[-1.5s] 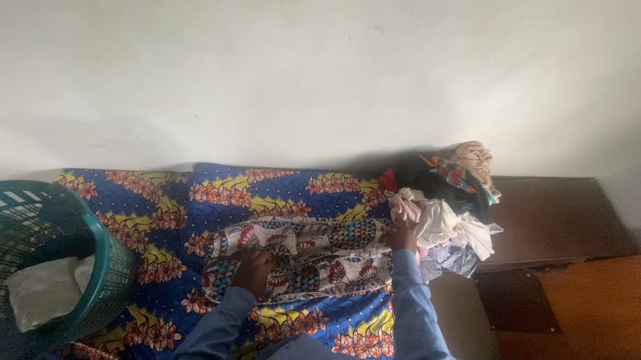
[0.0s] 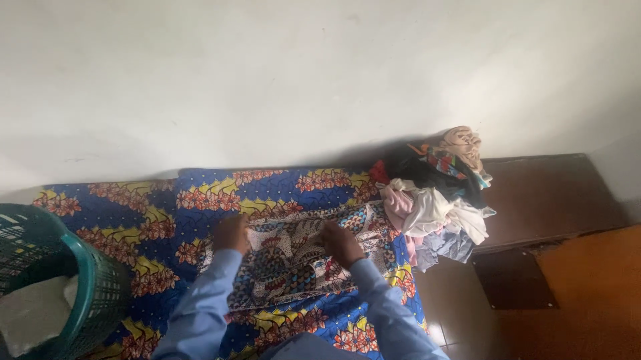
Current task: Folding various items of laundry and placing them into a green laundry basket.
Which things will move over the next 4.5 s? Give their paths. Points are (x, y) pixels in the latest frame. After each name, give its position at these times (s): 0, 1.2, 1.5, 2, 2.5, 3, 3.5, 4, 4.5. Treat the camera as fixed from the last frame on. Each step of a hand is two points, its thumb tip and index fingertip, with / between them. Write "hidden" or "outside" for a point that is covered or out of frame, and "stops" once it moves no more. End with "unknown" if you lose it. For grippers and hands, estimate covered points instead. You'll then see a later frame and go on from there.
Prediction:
white, blue and maroon patterned cloth: (296, 258) (299, 262) (301, 269) (294, 271) (297, 269) (298, 268) (283, 273) (281, 271) (288, 268)
left hand: (242, 229)/(247, 218) (228, 241)/(219, 235) (217, 271)/(213, 262) (215, 301)/(219, 294) (206, 274)/(187, 271) (213, 273)/(196, 277) (205, 279)/(187, 260) (256, 284)/(237, 256) (243, 280)/(224, 254)
right hand: (322, 240)/(323, 235) (379, 209)/(377, 206) (389, 237)/(386, 237) (387, 267)/(385, 263) (389, 251)/(395, 247) (382, 254)/(391, 249) (362, 254)/(365, 240) (305, 278)/(314, 246) (339, 259)/(352, 235)

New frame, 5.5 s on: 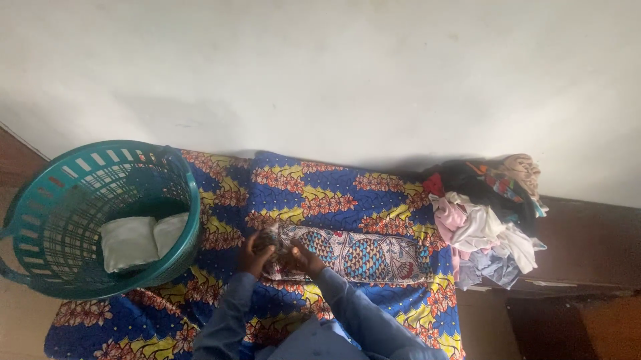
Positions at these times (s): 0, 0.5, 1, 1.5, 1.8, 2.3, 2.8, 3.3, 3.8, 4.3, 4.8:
white, blue and maroon patterned cloth: (340, 256) (348, 256) (351, 256) (354, 256) (361, 258) (365, 260) stops
left hand: (271, 246)/(260, 234) (286, 254)/(283, 240) (272, 250)/(271, 239) (283, 248)/(277, 234) (306, 255)/(307, 241) (322, 263)/(323, 239) (324, 264)/(319, 245) (310, 261)/(298, 241) (318, 265)/(317, 247) (336, 283)/(337, 255) (338, 278)/(334, 251)
right hand: (294, 249)/(292, 239) (302, 257)/(306, 240) (291, 280)/(287, 263) (297, 267)/(300, 246) (314, 260)/(321, 240) (318, 270)/(331, 245) (321, 269)/(320, 249) (314, 266)/(320, 251) (326, 263)/(328, 253) (344, 265)/(351, 250) (316, 276)/(331, 246)

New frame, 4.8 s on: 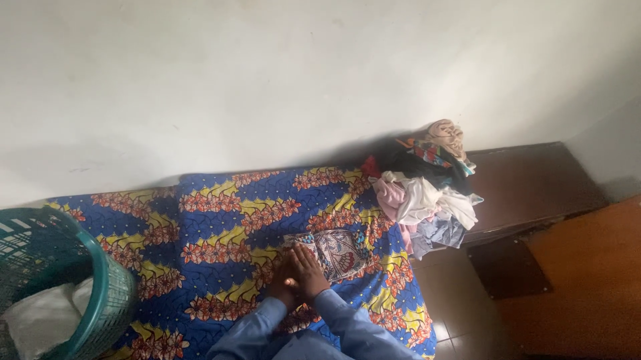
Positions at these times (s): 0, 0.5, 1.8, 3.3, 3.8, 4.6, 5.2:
white, blue and maroon patterned cloth: (329, 255) (327, 255) (310, 265) (313, 253) (299, 254) (250, 256) (104, 264)
left hand: (307, 277)/(297, 251) (299, 278)/(291, 252) (316, 305)/(305, 261) (306, 271)/(305, 252) (300, 265)/(288, 244) (251, 270)/(219, 244) (88, 274)/(28, 250)
right hand: (281, 282)/(292, 248) (296, 267)/(301, 242) (321, 255)/(325, 240) (303, 266)/(322, 235) (307, 264)/(309, 234) (264, 263)/(262, 235) (266, 259)/(258, 250)

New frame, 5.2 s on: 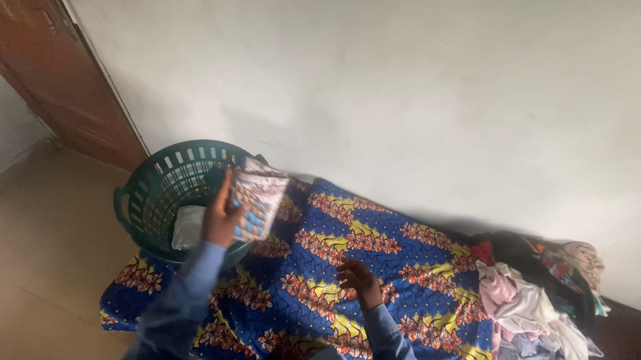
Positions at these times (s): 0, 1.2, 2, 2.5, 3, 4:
white, blue and maroon patterned cloth: (256, 202) (228, 252) hidden hidden hidden hidden
black printed T-shirt with orange trim: (546, 272) (546, 272) (546, 272) (546, 272) (546, 272) (548, 258)
left hand: (247, 203)/(227, 169) (237, 233)/(234, 237) (233, 206)/(239, 191) (298, 228)/(302, 213) (341, 257)/(346, 244) (347, 266)/(347, 256)
right hand: (347, 270)/(343, 259) (348, 269)/(347, 258) (355, 280)/(353, 270) (387, 283)/(386, 275) (472, 295)/(469, 285) (537, 261)/(543, 259)

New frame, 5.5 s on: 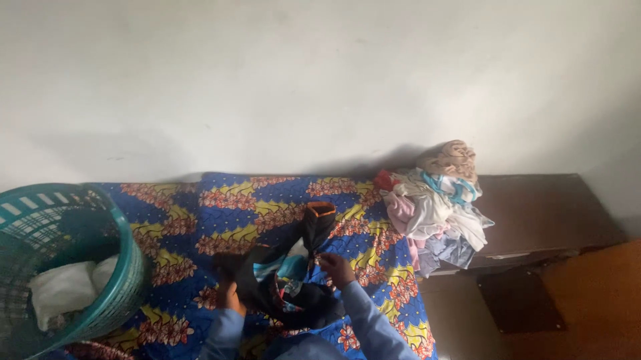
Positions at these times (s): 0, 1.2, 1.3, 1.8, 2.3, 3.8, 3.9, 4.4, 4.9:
black printed T-shirt with orange trim: (285, 280) (279, 250) (281, 260) (276, 272) (280, 274) (294, 277) (296, 277) (295, 279) (286, 286)
left hand: (231, 274)/(245, 266) (216, 259)/(211, 251) (216, 280)/(213, 271) (214, 292)/(205, 281) (229, 289)/(226, 279) (286, 312)/(293, 294) (288, 315)/(299, 303) (252, 287)/(248, 279) (252, 285)/(239, 268)
right hand: (320, 261)/(318, 257) (356, 255)/(352, 246) (347, 271)/(343, 262) (306, 257)/(306, 247) (269, 263)/(266, 250) (269, 260)/(262, 251) (268, 263)/(262, 255) (272, 286)/(268, 278) (288, 265)/(284, 253)

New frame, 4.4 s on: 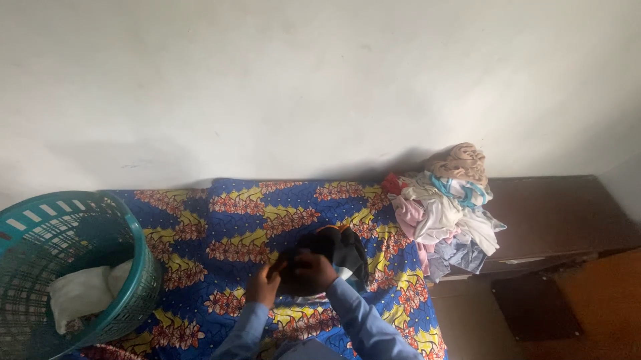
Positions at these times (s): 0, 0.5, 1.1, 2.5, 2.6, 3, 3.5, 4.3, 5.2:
black printed T-shirt with orange trim: (322, 261) (315, 265) (326, 259) (311, 258) (311, 257) (308, 254) (299, 253) (301, 262) (305, 260)
left hand: (278, 273)/(274, 266) (279, 270)/(267, 254) (300, 275)/(287, 254) (294, 276)/(294, 260) (291, 270)/(291, 257) (273, 256)/(289, 250) (287, 282)/(288, 267) (302, 271)/(294, 250) (287, 266)/(286, 262)
right hand: (298, 271)/(294, 264) (314, 250)/(311, 238) (294, 262)/(286, 255) (294, 265)/(299, 250) (286, 269)/(292, 252) (277, 278)/(280, 259) (273, 284)/(275, 260) (295, 273)/(294, 267) (283, 285)/(287, 267)

